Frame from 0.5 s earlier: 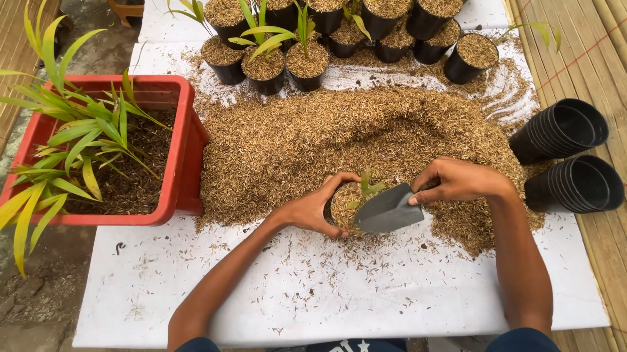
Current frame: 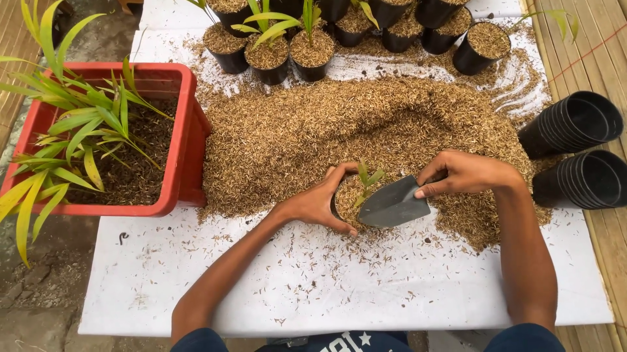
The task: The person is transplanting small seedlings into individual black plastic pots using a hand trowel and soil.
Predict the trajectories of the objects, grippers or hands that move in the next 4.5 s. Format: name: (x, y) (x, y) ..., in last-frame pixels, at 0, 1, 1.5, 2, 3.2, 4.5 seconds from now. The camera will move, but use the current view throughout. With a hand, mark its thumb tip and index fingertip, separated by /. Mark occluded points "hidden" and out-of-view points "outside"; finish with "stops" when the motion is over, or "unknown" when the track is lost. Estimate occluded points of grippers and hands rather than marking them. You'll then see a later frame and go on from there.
dark gray hand trowel: (398, 202) (394, 203) (392, 205) (392, 204) (437, 158) (378, 82)
left hand: (350, 235)/(363, 173) (341, 227)/(365, 178) (345, 237)/(360, 176) (344, 233)/(365, 172) (358, 218)/(370, 177) (357, 235)/(377, 176)
right hand: (421, 199)/(411, 202) (417, 199)/(409, 203) (413, 202)/(407, 206) (415, 201)/(408, 205) (465, 166)/(460, 163) (406, 91)/(394, 84)

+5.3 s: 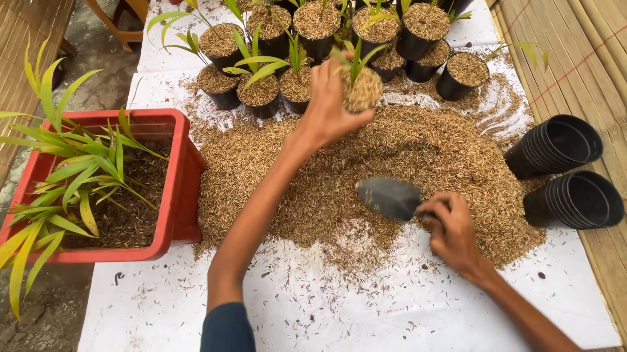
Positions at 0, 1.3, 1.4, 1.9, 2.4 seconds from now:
dark gray hand trowel: (394, 199) (380, 225) stops
small black pot with seedling: (359, 90) (347, 85) stops
left hand: (368, 111)/(353, 59) (361, 100)/(329, 66) (361, 101)/(333, 70) (365, 96)/(339, 84) (364, 99)/(339, 90)
right hand: (429, 217)/(420, 209) (422, 243)/(408, 230) stops

